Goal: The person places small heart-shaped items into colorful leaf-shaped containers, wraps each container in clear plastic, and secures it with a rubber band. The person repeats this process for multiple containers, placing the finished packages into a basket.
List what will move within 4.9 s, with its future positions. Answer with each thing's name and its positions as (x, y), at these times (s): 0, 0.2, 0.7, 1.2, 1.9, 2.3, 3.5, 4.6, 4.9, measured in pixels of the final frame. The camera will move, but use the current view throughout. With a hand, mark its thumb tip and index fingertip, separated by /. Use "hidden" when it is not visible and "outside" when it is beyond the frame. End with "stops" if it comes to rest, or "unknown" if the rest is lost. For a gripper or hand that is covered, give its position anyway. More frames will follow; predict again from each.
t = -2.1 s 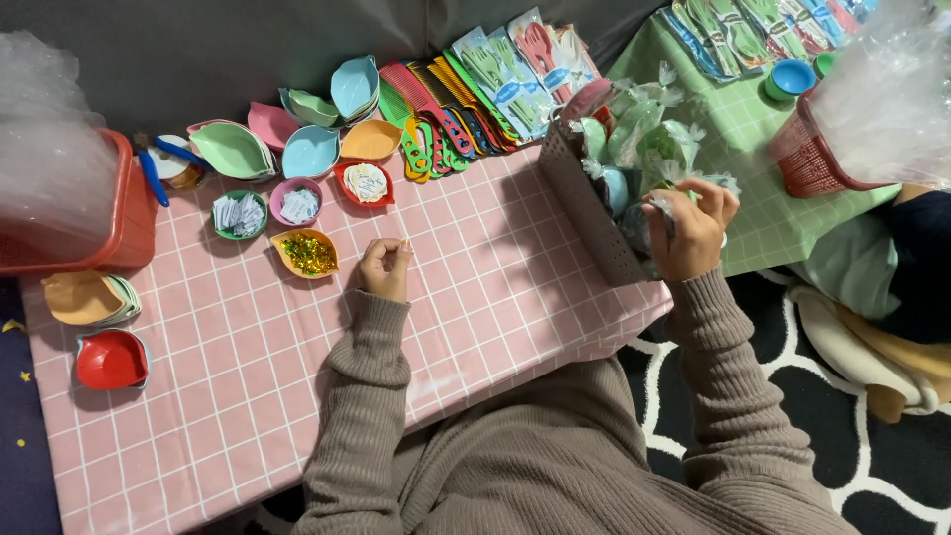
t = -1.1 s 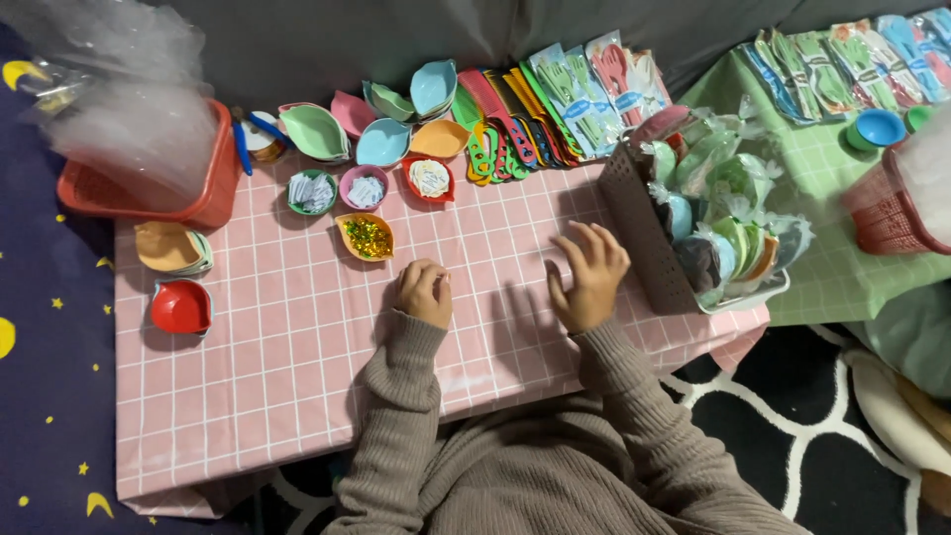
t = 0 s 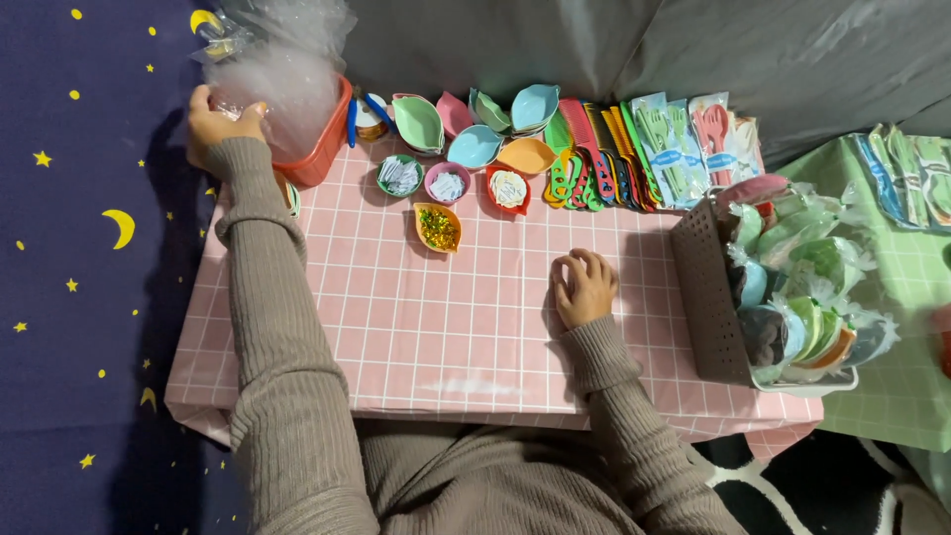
clear plastic bag: (238, 107) (228, 109) (427, 203) (530, 311) (512, 307) (532, 318) (514, 313) (522, 309) (523, 319)
red leaf-shaped dish: (262, 250) (262, 250) (262, 250) (262, 250) (262, 250) (262, 250) (261, 250) (412, 224) (484, 228)
left hand: (265, 109)/(210, 89) (185, 100)/(178, 73) (402, 177)/(394, 141) (513, 286)/(514, 261) (497, 272)/(499, 271) (501, 279)/(495, 290) (256, 249)/(237, 249) (397, 237)/(380, 185) (461, 230)/(456, 204)
right hand: (559, 277)/(559, 264) (559, 280)/(557, 263) (565, 270)/(564, 264) (540, 284)/(549, 254) (521, 273)/(523, 268) (521, 266)/(523, 273) (524, 276)/(524, 282) (527, 277)/(527, 282) (524, 288)/(523, 290)

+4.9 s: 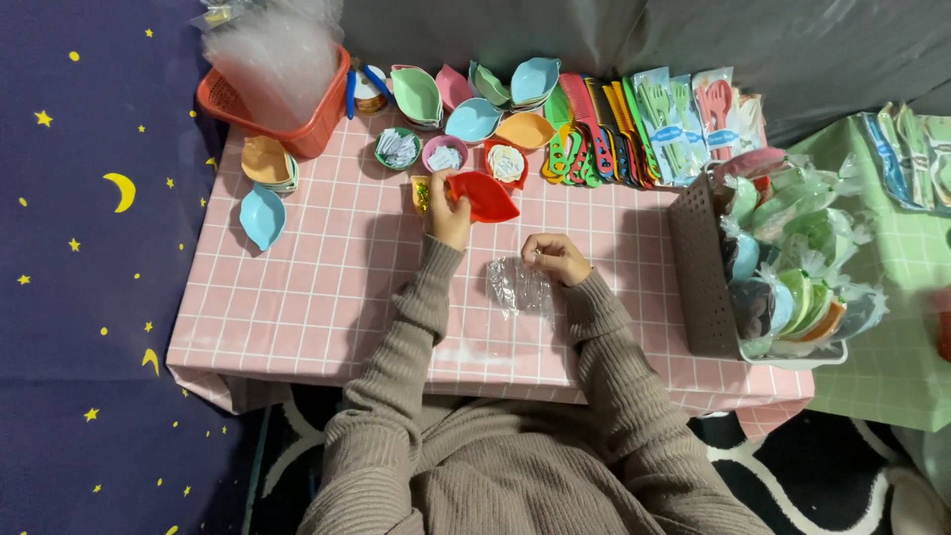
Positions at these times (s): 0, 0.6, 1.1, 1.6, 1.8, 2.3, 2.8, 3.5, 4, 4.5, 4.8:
clear plastic bag: (520, 287) (544, 273) (530, 277) (517, 282) (522, 289) (528, 290) (527, 291) (529, 273) (506, 267) stops
red leaf-shaped dish: (484, 198) (521, 222) (514, 219) (494, 219) (496, 229) (507, 241) (511, 245) (533, 221) (506, 233) stops
left hand: (461, 199)/(457, 171) (503, 225)/(511, 217) (494, 222)/(499, 203) (475, 205)/(483, 189) (486, 211)/(492, 197) (502, 221)/(507, 206) (509, 223)/(515, 211) (524, 236)/(524, 218) (495, 242)/(491, 222) (488, 241)/(482, 216) (491, 240)/(484, 215)
right hand: (522, 256)/(521, 259) (538, 235)/(541, 237) (534, 242)/(536, 247) (518, 257)/(523, 259) (515, 260)/(522, 258) (519, 252)/(528, 246) (517, 249)/(521, 213) (541, 224)/(550, 192) (545, 199)/(543, 192) (511, 170)/(512, 146) (510, 163)/(518, 149)

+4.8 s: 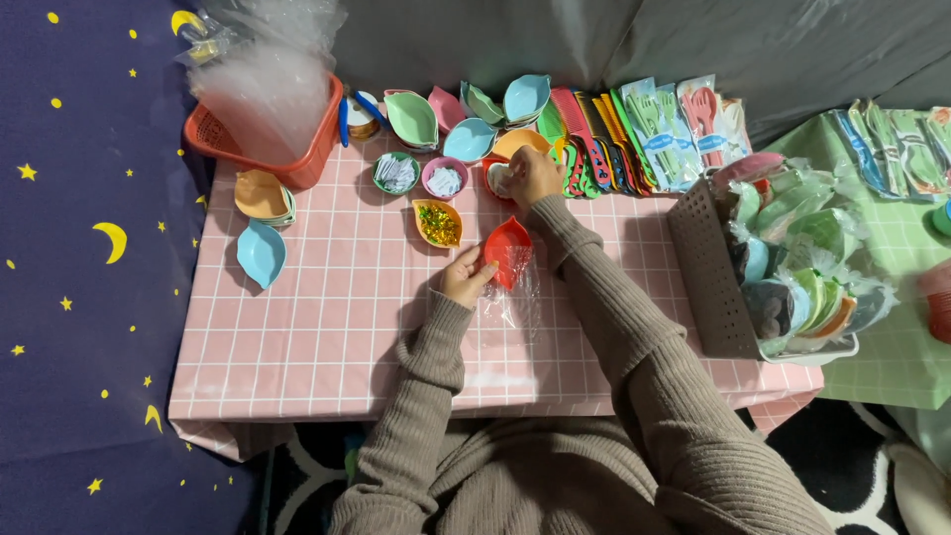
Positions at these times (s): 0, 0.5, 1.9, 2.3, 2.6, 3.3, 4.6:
clear plastic bag: (513, 290) (510, 293) (530, 281) (534, 272) (541, 277) (535, 278) (524, 267)
red leaf-shaped dish: (508, 251) (507, 255) (532, 255) (533, 252) (540, 259) (536, 288) (527, 284)
white heart-shaped tag: hidden (511, 219) (532, 258) (533, 253) (540, 261) (536, 286) (526, 285)
left hand: (497, 262)/(486, 237) (499, 261)/(486, 238) (522, 246)/(517, 224) (524, 234)/(524, 219) (522, 235)/(524, 228) (528, 239)/(521, 237) (508, 223)/(502, 206)
right hand: (506, 183)/(514, 169) (514, 214)/(512, 202) (547, 253)/(543, 217) (550, 244)/(551, 225) (555, 245)/(564, 241) (544, 252)/(549, 246) (534, 244)/(531, 243)

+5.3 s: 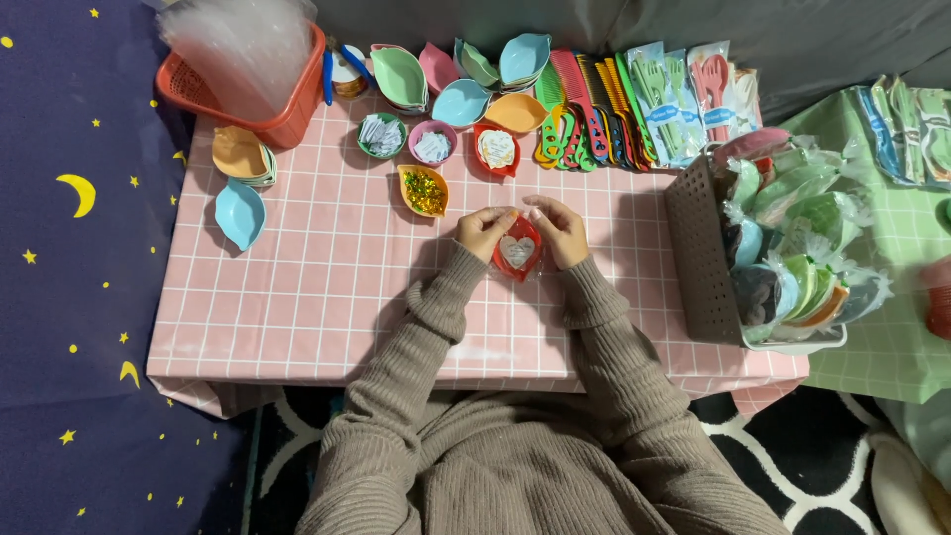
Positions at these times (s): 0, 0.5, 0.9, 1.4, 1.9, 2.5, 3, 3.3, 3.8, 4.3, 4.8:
clear plastic bag: (519, 242) (521, 251) (520, 256) (522, 256) (517, 260) (524, 262) (521, 266) (526, 266) (524, 268) (521, 261) (524, 261)
red leaf-shaped dish: (519, 250) (521, 257) (519, 261) (521, 259) (517, 262) (523, 265) stops
white heart-shaped tag: (517, 251) (521, 257) (518, 259) (521, 259) (521, 262) (521, 265) (523, 267) (524, 269) hidden hidden hidden
left hand: (523, 212)/(520, 211) (528, 218)/(526, 212) (524, 222)/(525, 214) (522, 217)/(519, 213) (513, 214)/(516, 213) (521, 215)/(519, 210) (517, 215)/(517, 209) (519, 215)/(517, 208) (516, 214)/(514, 209) (477, 191)/(474, 182) (395, 187)/(395, 185)
right hand: (530, 206)/(526, 197) (540, 204)/(524, 217) (528, 214)/(517, 220) (527, 213)/(520, 222) (515, 222)/(516, 234) (523, 215)/(524, 230) (516, 218)/(519, 234) (516, 221)/(517, 232) (509, 232)/(515, 233) (511, 230)/(516, 231) (517, 224)/(522, 231)

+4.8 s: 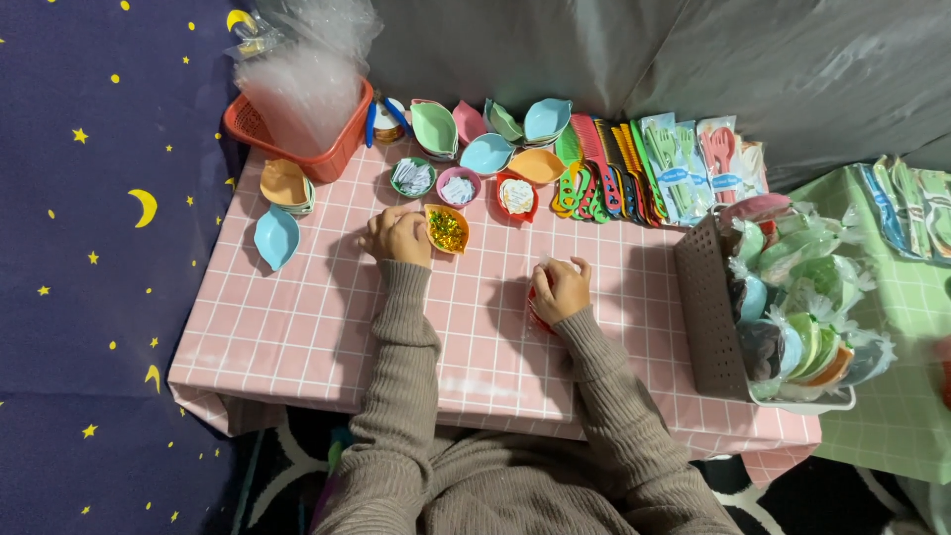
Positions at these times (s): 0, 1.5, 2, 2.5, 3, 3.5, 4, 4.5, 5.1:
left hand: (423, 227)/(423, 225) (442, 224)/(446, 220) (435, 235)/(437, 229) (442, 237)/(444, 225) (446, 236)/(447, 229) (445, 235)/(443, 233) (435, 228)/(433, 221) (452, 240)/(450, 239) (442, 234)/(440, 231)

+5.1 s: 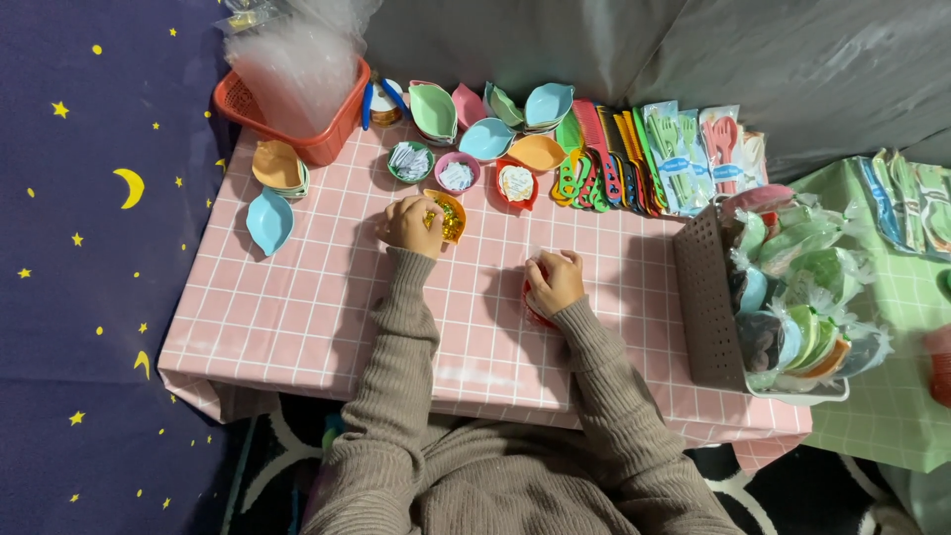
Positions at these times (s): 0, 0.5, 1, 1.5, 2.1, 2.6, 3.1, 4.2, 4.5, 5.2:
clear plastic bag: (532, 300) (534, 292) (529, 289) (538, 281) stops
red leaf-shaped dish: (532, 305) (536, 298) (530, 298) (536, 289) stops
gold twist tie: (429, 220) (470, 218) (514, 258) (518, 257) (444, 216) (530, 251) (534, 251) (540, 256) stops
left hand: (438, 219)/(437, 216) (472, 225)/(472, 222) (514, 264)/(517, 257) (519, 254)/(521, 249) (447, 218)/(446, 201) (534, 251)/(542, 239) (530, 251)/(533, 247) (535, 251)/(538, 252) (535, 250)/(536, 249) (537, 261)/(533, 241)
right hand: (527, 263)/(529, 267) (527, 262)/(521, 269) (523, 264)/(517, 265) (536, 257)/(531, 260) (538, 253)/(533, 254) (541, 253)/(532, 250) (543, 253)/(529, 249) (542, 251)/(556, 237) (541, 247)/(551, 244) (537, 253)/(543, 240)

